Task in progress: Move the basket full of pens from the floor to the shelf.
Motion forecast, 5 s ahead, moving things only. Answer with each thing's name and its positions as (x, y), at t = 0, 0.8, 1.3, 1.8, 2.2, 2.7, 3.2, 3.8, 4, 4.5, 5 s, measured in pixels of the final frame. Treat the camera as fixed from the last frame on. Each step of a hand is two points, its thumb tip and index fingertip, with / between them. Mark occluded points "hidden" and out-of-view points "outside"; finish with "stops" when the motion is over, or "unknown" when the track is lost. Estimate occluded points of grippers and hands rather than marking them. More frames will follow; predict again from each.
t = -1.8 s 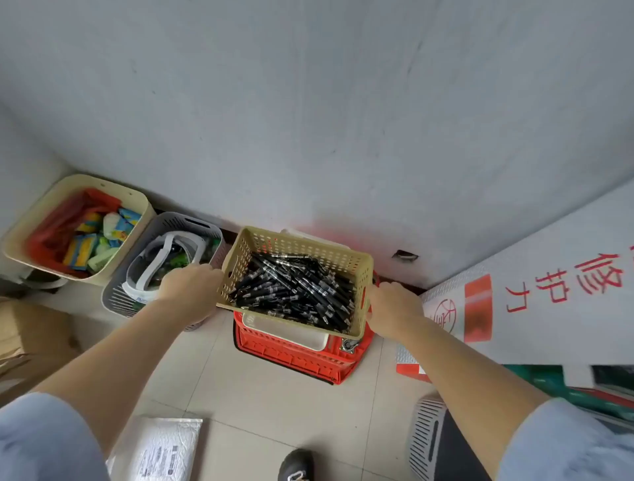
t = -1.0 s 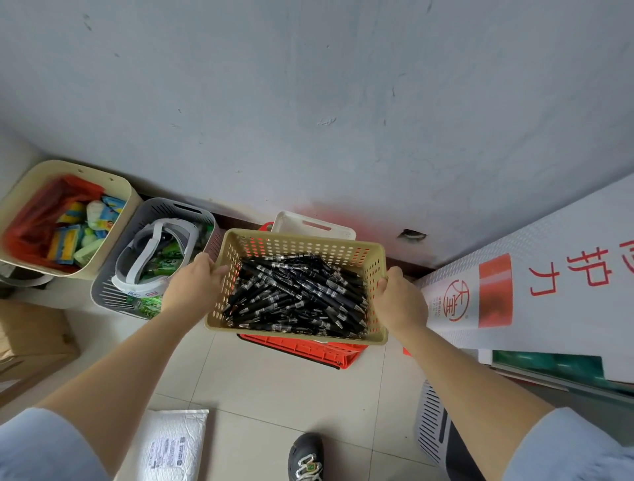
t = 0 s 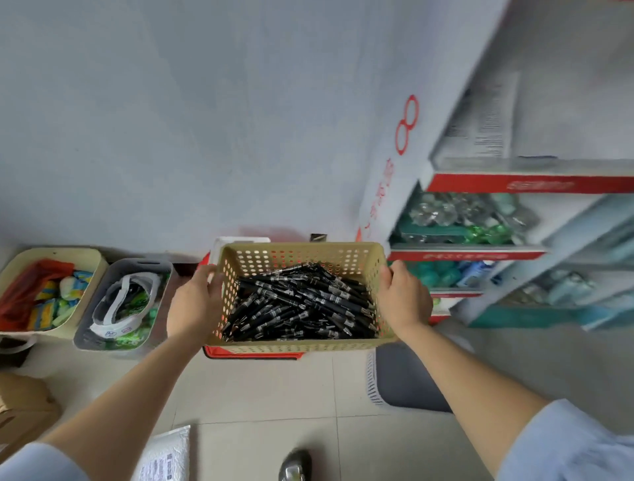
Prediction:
beige perforated basket of pens: (300, 298) outside outside hidden hidden hidden hidden hidden hidden hidden hidden
left hand: (220, 271)/(217, 269) outside outside unknown
right hand: (388, 265)/(393, 277) outside unknown

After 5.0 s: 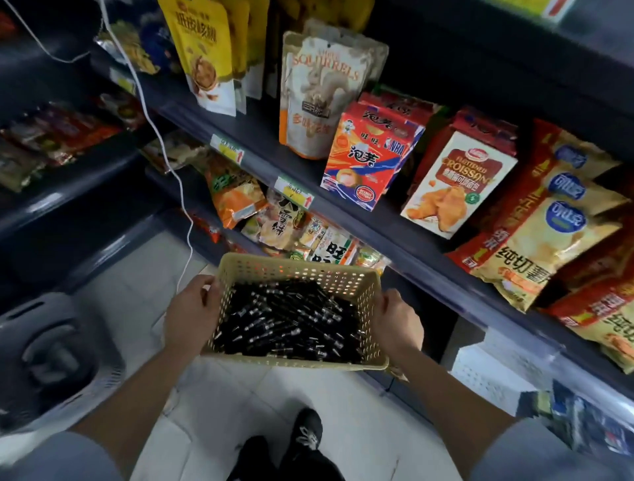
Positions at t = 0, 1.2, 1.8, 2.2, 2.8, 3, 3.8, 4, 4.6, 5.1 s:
beige perforated basket of pens: (297, 311) (366, 317) (384, 302) (396, 302) (408, 298) (409, 298) (408, 298) (411, 299) (422, 308) (429, 319)
left hand: (216, 282)/(215, 281) (315, 313)/(317, 312) (348, 300)/(344, 297) (365, 304)/(359, 299) (390, 304)/(384, 300) (392, 305)/(389, 304) (393, 307)/(389, 307) (395, 309)/(388, 306) (411, 322)/(406, 319) (410, 320)/(395, 303)
right hand: (380, 291)/(380, 304) (422, 298)/(420, 299) (434, 278)/(434, 277) (447, 275)/(447, 272) (445, 274)/(457, 264) (443, 273)/(457, 263) (439, 270)/(455, 261) (432, 276)/(447, 266) (436, 315)/(439, 299) (439, 347)/(431, 347)

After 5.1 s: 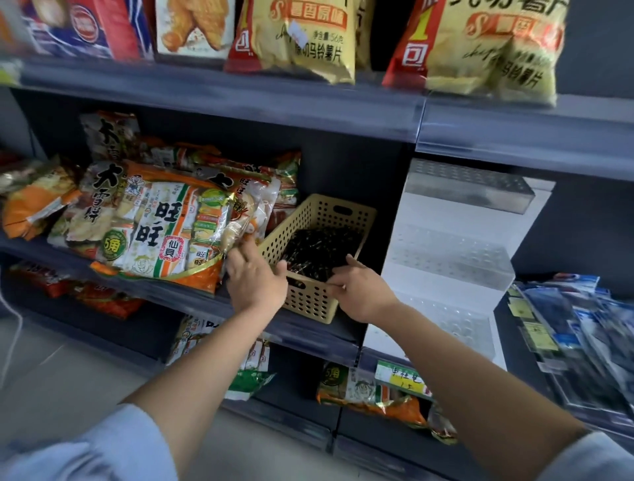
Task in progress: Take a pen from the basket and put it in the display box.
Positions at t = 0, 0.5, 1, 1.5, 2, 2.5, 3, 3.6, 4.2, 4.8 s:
bunch of black pens: hidden hidden hidden hidden (303, 240) (316, 224) (315, 230) (294, 214) (385, 247) (440, 322)
left hand: (281, 260)/(255, 244) (295, 255)/(282, 282) (297, 257)/(282, 287) (298, 265)/(293, 266) (309, 254)/(307, 249) (332, 224)/(320, 222) (323, 243)/(319, 238) (315, 210)/(296, 201) (413, 231)/(420, 232) (469, 335)/(467, 329)
right hand: (330, 279)/(327, 291) (337, 283)/(334, 294) (339, 282)/(337, 295) (338, 282)/(332, 286) (338, 281)/(331, 287) (340, 282)/(333, 293) (338, 285)/(331, 294) (338, 290)/(335, 271) (432, 237)/(396, 234) (469, 259)/(458, 266)

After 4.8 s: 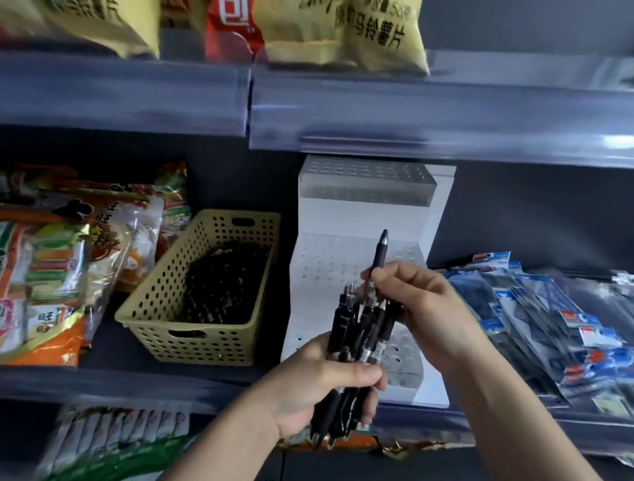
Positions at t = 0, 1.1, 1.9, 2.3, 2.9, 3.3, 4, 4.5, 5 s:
bunch of black pens: (350, 362) (322, 341) (332, 356) (327, 330) (331, 329) (334, 326) (329, 319) (323, 318) (322, 318)
black click pen: hidden hidden hidden hidden (365, 312) (373, 283) (466, 221) (418, 222) (415, 225)
left hand: (384, 372)/(385, 359) (358, 325)/(367, 324) (366, 363)/(384, 348) (348, 288)/(370, 285) (375, 315)/(374, 308) (379, 319)/(380, 310) (354, 284)/(360, 286) (348, 286)/(357, 288) (345, 295)/(358, 284)
right hand: (372, 274)/(362, 284) (348, 319)/(343, 322) (393, 284)/(395, 300) (405, 280)/(404, 281) (366, 291)/(357, 297) (371, 298)/(366, 294) (446, 228)/(450, 231) (415, 231)/(414, 231) (414, 235)/(416, 236)

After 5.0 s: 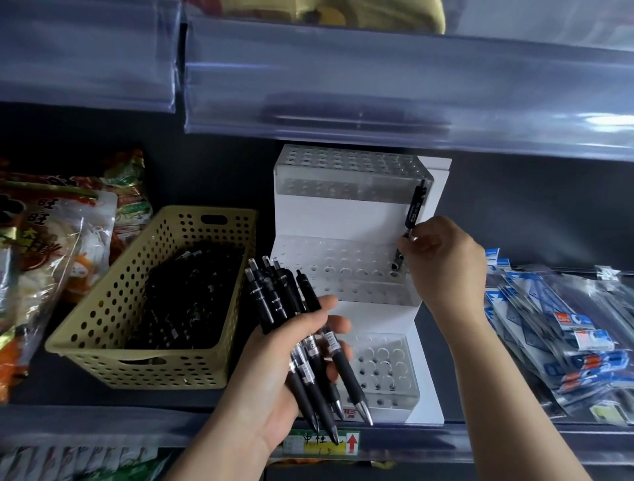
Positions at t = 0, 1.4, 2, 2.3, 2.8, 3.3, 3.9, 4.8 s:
bunch of black pens: (305, 344) (306, 345) (306, 350) (302, 350) (297, 349) (298, 346) (301, 346) (298, 355)
black click pen: hidden (448, 208) (421, 217) (403, 217) (394, 220) stops
black click pen: hidden hidden hidden hidden hidden hidden (335, 284) (428, 203)
left hand: (333, 317)/(347, 299) (345, 310)/(347, 309) (345, 312)/(349, 310) (340, 310)/(343, 309) (335, 308)/(338, 306) (335, 310)/(340, 301) (341, 305)/(349, 314) (332, 322)/(320, 323)
right hand: (408, 238)/(410, 239) (417, 220)/(427, 225) (404, 227)/(427, 219) (399, 228)/(398, 233) (397, 236)/(403, 255) (392, 238)/(401, 250) (326, 254)/(333, 261) (418, 203)/(434, 216)

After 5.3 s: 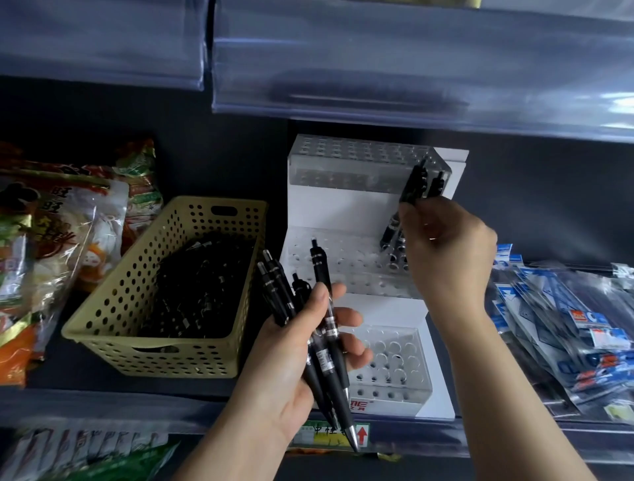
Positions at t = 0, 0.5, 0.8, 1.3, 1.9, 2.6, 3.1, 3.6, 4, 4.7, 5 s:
bunch of black pens: (315, 345) (309, 346) (310, 344) (305, 338) (311, 341) (306, 338) (299, 339) (299, 339) (299, 336) (291, 322) (290, 324)
black click pen: (403, 205) (394, 215) stops
black click pen: (328, 307) (323, 311) (325, 310) (335, 287) (415, 200) (391, 206) (378, 213) stops
black click pen: hidden hidden hidden hidden hidden hidden (317, 351) (318, 350) (317, 344) (331, 270) (371, 211)
left hand: (333, 288)/(357, 290) (328, 288)/(350, 293) (329, 289)/(351, 294) (337, 286)/(357, 297) (332, 284)/(360, 296) (333, 293)/(347, 281) (325, 293)/(343, 289) (325, 293)/(343, 288) (323, 289)/(337, 286) (325, 281)/(332, 297) (311, 274)/(327, 290)
right hand: (408, 205)/(405, 215) (403, 213)/(402, 223) (404, 224)/(398, 229) (328, 248)/(330, 272) (413, 196)/(431, 203) (387, 206)/(392, 213) (380, 208)/(381, 218) (376, 208)/(388, 219) (377, 212)/(383, 223) (339, 249)/(342, 245) (370, 209)/(380, 207)

